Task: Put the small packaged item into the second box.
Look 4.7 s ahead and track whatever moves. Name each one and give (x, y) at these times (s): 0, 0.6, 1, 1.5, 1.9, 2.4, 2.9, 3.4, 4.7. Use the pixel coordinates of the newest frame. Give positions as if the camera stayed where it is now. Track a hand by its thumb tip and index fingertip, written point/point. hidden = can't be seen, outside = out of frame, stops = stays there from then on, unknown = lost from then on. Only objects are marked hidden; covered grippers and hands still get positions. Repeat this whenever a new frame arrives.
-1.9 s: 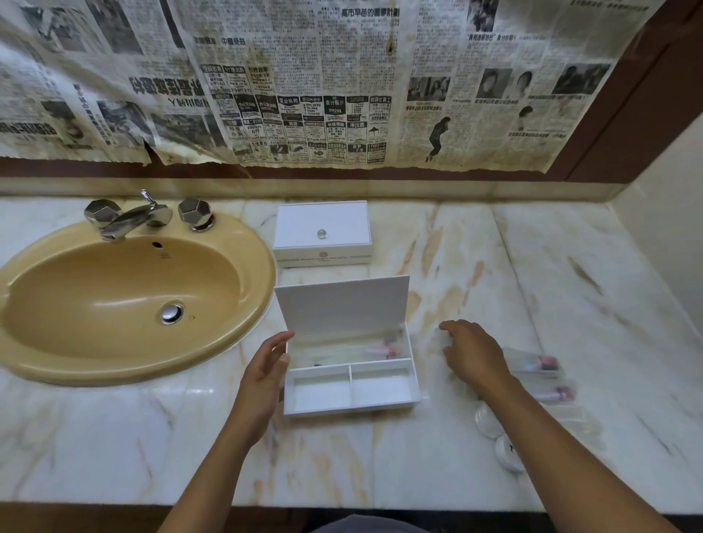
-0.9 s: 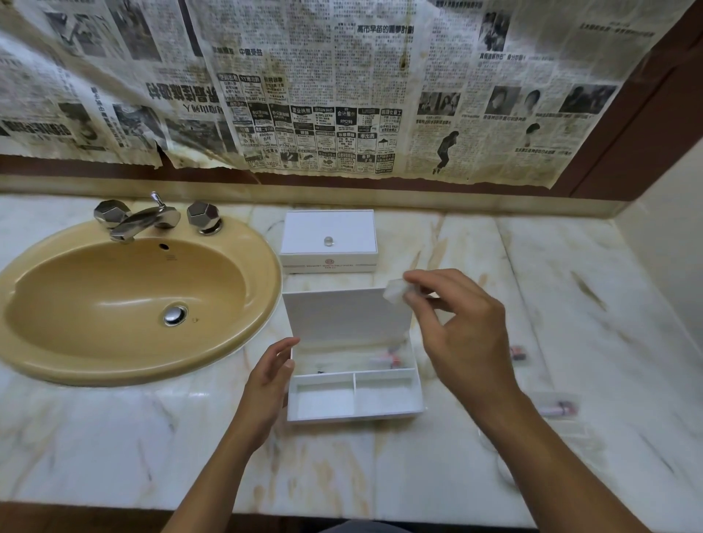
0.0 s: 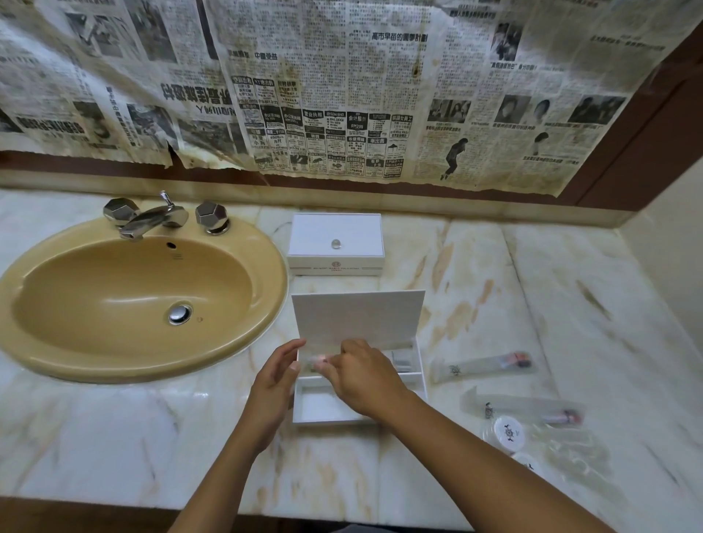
clear toothbrush packet: (483, 365) (483, 365) (483, 365) (484, 366) (460, 348) (369, 307) (365, 358) (366, 359) (355, 367)
clear toothbrush packet: (524, 409) (524, 409) (524, 409) (524, 409) (524, 409) (524, 409) (524, 409) (524, 409) (510, 395)
right hand: (321, 362)/(328, 361) (303, 377)/(316, 367) (407, 338)/(401, 336) (466, 370)/(451, 354) (451, 350)/(447, 346) (363, 320)/(358, 312) (330, 362)/(328, 367) (304, 372)/(318, 365) (450, 375)/(435, 367)

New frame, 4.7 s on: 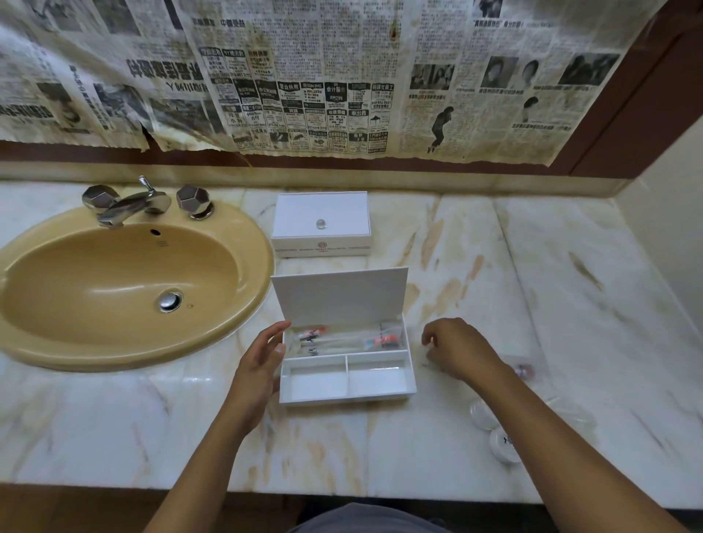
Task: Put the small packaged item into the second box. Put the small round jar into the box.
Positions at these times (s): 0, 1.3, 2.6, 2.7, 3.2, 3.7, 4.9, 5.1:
clear toothbrush packet: (494, 367) (323, 304) (344, 335) stops
right hand: (437, 350)/(423, 343) (326, 320)/(317, 308) (320, 352)/(345, 354) (331, 348)/(345, 351) (457, 383)/(457, 353) (482, 404)/(464, 380) (460, 407)/(464, 370) (472, 434)/(475, 397)

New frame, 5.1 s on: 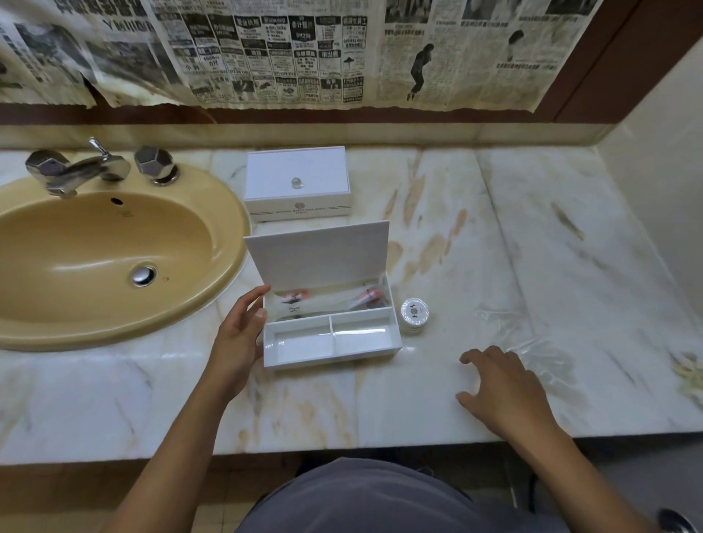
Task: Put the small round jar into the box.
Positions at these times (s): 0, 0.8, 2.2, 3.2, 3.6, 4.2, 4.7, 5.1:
small round white jar: (414, 311) (414, 311) (410, 286) (287, 348) stops
small round white jar: hidden hidden hidden (407, 310) (407, 310) (413, 310) (415, 291) (307, 320)
right hand: (458, 383)/(460, 348) (427, 358)/(414, 338) (392, 296)/(400, 281) (278, 340)/(295, 337) (294, 315)/(308, 308) (403, 311)/(409, 292) (403, 291)/(414, 269) (293, 325)/(311, 319)

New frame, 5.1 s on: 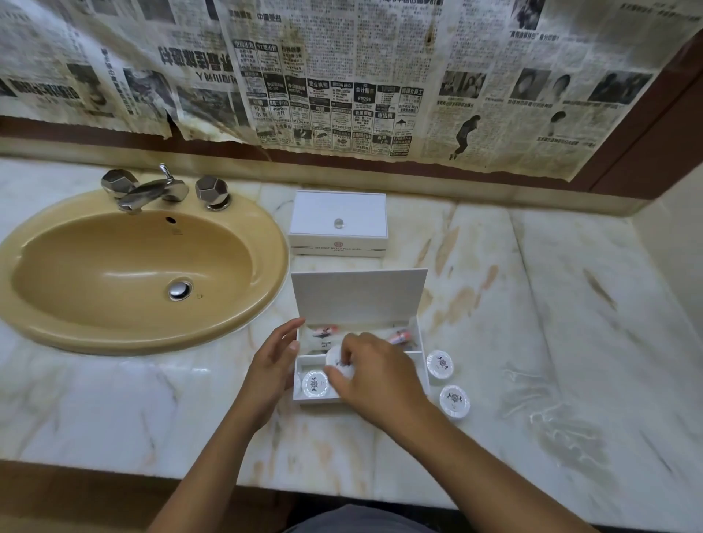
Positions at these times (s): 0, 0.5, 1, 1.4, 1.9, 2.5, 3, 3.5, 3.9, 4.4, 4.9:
small round white jar: (341, 359) (313, 379) (313, 380) (314, 383) (314, 383) (314, 383) (314, 383) hidden hidden hidden hidden
small round white jar: (439, 364) (439, 364) (439, 364) (439, 364) (441, 361) (442, 359) (352, 357) (313, 380) stops
right hand: (327, 362)/(344, 359) (308, 381)/(330, 388) (302, 377)/(322, 380) (317, 359)/(326, 358) (434, 345)/(436, 330) (436, 360)/(440, 338) (340, 358)/(361, 354) (304, 378)/(322, 377) (305, 374)/(319, 377) (402, 332)/(403, 330) (429, 367)/(429, 344)

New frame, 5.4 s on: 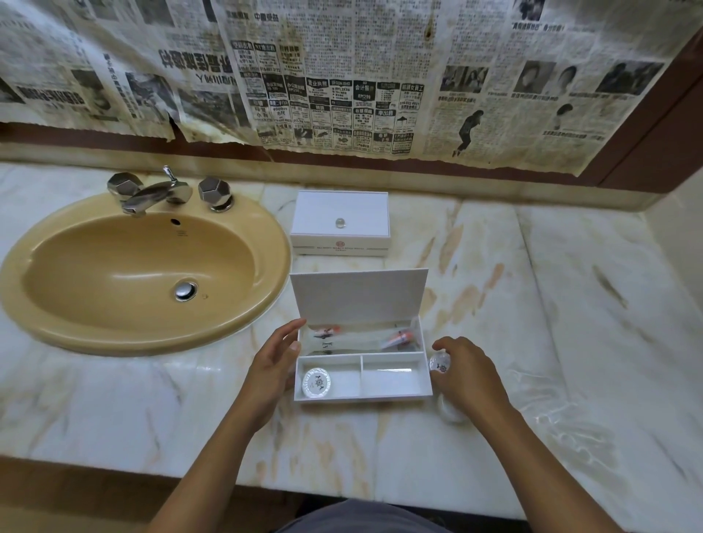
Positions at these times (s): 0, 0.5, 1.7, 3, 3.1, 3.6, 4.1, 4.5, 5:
small round white jar: (440, 362) (369, 347) (315, 382) (315, 382) (315, 382) hidden hidden hidden hidden
small round white jar: hidden hidden (436, 369) (437, 334) (425, 325) (312, 380) stops
right hand: (432, 368)/(434, 343) (350, 353)/(370, 349) (351, 344)/(358, 343) (422, 336)/(431, 312) (402, 329)/(414, 306) (307, 377)/(319, 374) (302, 380)/(317, 372) (328, 358)/(339, 354) (434, 351)/(440, 332)

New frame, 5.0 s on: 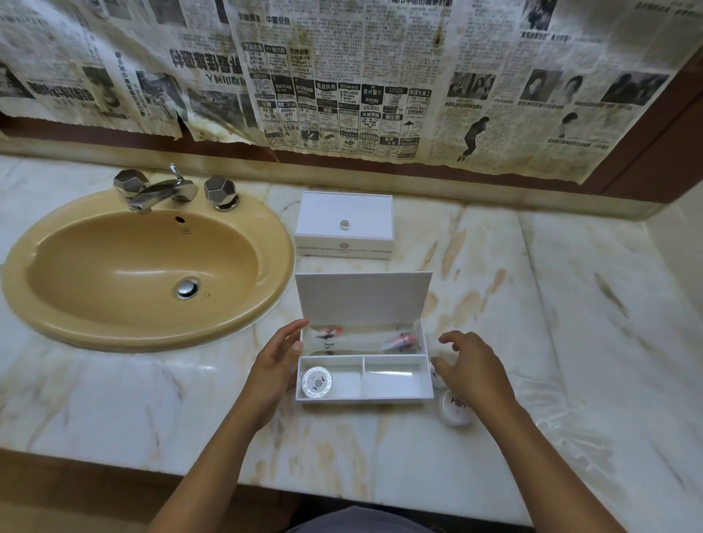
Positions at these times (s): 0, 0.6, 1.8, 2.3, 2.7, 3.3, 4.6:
small round white jar: (438, 378) (442, 365) (315, 383) stops
stack of round white jars: (455, 408) (455, 408) (455, 408) (455, 408) (451, 403) (447, 396) (453, 382)
right hand: (436, 355)/(442, 335) (435, 373)/(440, 349) (310, 378)/(319, 364) (373, 362)/(376, 339) (426, 386)/(436, 339) (437, 405)/(437, 384) (367, 357)/(367, 347)

